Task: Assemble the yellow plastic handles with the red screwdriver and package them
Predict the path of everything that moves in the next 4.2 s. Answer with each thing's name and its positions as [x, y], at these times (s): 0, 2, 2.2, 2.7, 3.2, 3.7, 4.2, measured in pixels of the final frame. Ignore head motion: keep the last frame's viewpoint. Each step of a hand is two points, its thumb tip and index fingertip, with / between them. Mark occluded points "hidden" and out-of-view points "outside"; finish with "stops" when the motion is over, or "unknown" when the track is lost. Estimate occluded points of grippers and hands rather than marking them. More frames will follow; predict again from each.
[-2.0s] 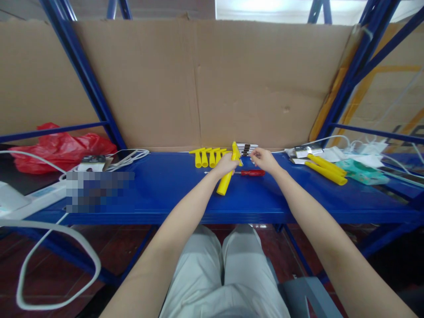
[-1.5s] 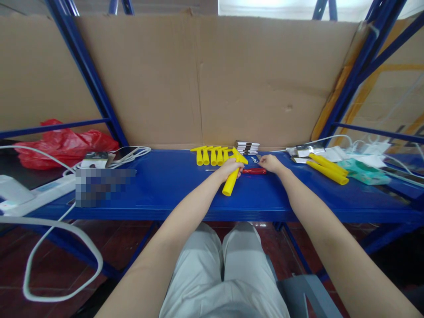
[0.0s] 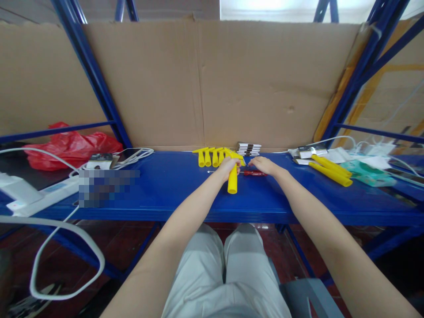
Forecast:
yellow T-shaped plastic handle: [233, 174] [233, 176] [233, 176] [233, 176] [234, 177] [235, 170] [228, 166]
left hand: [240, 164]/[239, 160] [244, 167]/[243, 164] [244, 167]/[243, 164] [244, 167]/[244, 164] [245, 168]/[245, 166] [245, 164]/[248, 157] [236, 165]/[249, 160]
right hand: [250, 160]/[247, 166] [266, 158]/[267, 161] [266, 160]/[267, 161] [261, 159]/[266, 163] unknown

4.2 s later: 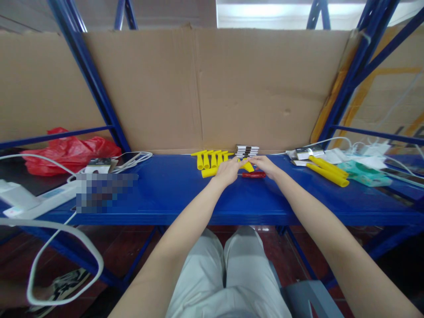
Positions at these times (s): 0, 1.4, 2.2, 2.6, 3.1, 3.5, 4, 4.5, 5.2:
yellow T-shaped plastic handle: [227, 169] [233, 172] [235, 168] [235, 168] [232, 168] [226, 165] [226, 157] [227, 156] [224, 168]
left hand: [235, 168]/[248, 162] [244, 171]/[248, 166] [244, 166]/[248, 160] [243, 166]/[248, 157] [242, 165]/[248, 153] [236, 160]/[238, 151] [230, 154]/[231, 147] [229, 153]/[230, 147] [234, 161]/[236, 154]
right hand: [246, 158]/[246, 163] [249, 160]/[247, 160] [251, 159]/[246, 156] [252, 159]/[247, 155] [249, 158]/[247, 157] [251, 154]/[254, 154] [247, 156]/[247, 158] [238, 162]/[236, 165] [241, 153]/[239, 160]

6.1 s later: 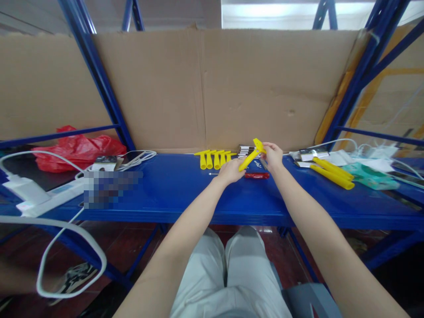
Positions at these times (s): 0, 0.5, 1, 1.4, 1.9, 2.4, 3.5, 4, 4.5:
yellow T-shaped plastic handle: [250, 157] [258, 154] [220, 137] [196, 154] [194, 157] stops
yellow T-shaped plastic handle: [332, 167] [332, 167] [332, 167] [332, 167] [332, 167] [332, 167] [332, 167] [327, 165] [323, 165]
left hand: [244, 171]/[248, 158] [247, 164]/[250, 153] [212, 148]/[211, 140] [195, 159]/[194, 155] [201, 163]/[200, 159] [199, 163]/[197, 158] [225, 157]/[230, 155] stops
right hand: [262, 147]/[261, 144] [275, 146]/[275, 143] [262, 144]/[256, 143] [258, 147]/[253, 148] [256, 148]/[252, 149] [256, 148]/[252, 150] [283, 155]/[282, 154] [317, 167]/[327, 166] [319, 167]/[329, 164]

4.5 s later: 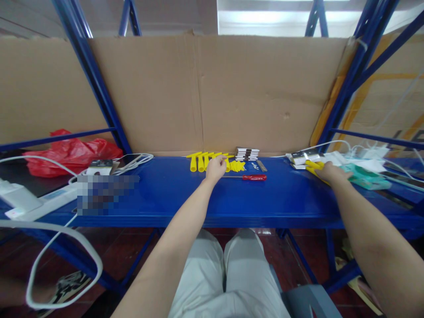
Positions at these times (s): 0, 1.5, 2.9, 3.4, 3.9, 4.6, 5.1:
yellow T-shaped plastic handle: [318, 166] [237, 151] [222, 154] [212, 154] [204, 155] [212, 158] [217, 158]
black and white card sleeve: [300, 161] [231, 145] [231, 149] [234, 150] [252, 145] [252, 141] [247, 144]
left hand: [223, 161]/[227, 158] [241, 160]/[239, 159] unknown
right hand: [315, 168]/[325, 166] [242, 158]/[241, 154] [240, 149]/[243, 154] [245, 142]/[249, 154] [259, 144]/[262, 148] [262, 143]/[265, 144] [254, 145]/[256, 144]

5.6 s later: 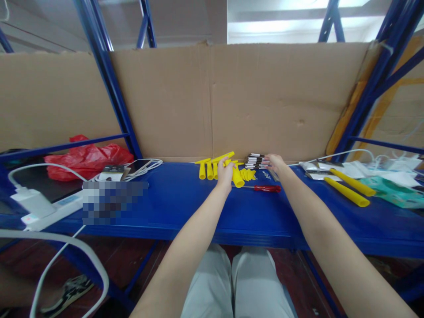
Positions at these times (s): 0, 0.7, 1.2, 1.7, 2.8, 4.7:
yellow T-shaped plastic handle: [231, 169] [232, 169] [231, 171] [232, 180] [233, 190] [215, 179]
left hand: [234, 166]/[229, 156] [234, 165]/[229, 157] [232, 162]/[234, 158] [240, 170]/[238, 167] [241, 174]/[242, 174] [221, 160]/[216, 156]
right hand: [264, 157]/[265, 154] [257, 158]/[259, 155] [263, 173]/[261, 175] [260, 184]/[263, 185] [256, 190]/[255, 189] [256, 189]/[255, 188]

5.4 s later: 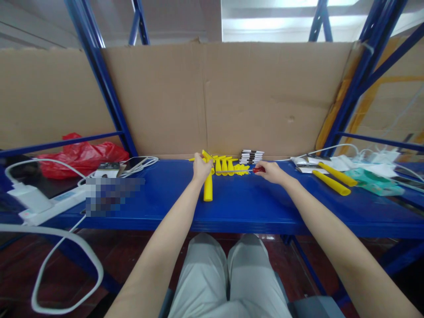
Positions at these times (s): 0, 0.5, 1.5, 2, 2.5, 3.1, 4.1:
red screwdriver: [254, 170] [255, 164] [255, 163] [257, 162] [255, 164] stops
left hand: [210, 160]/[205, 156] [215, 164]/[212, 159] [216, 163]/[213, 158] [221, 169]/[216, 158] [217, 168]/[215, 157] unknown
right hand: [255, 172]/[254, 170] [256, 166]/[255, 164] [258, 166]/[257, 165] [261, 164]/[261, 165] [259, 165]/[258, 163] [257, 167]/[257, 166] [258, 169]/[259, 171]

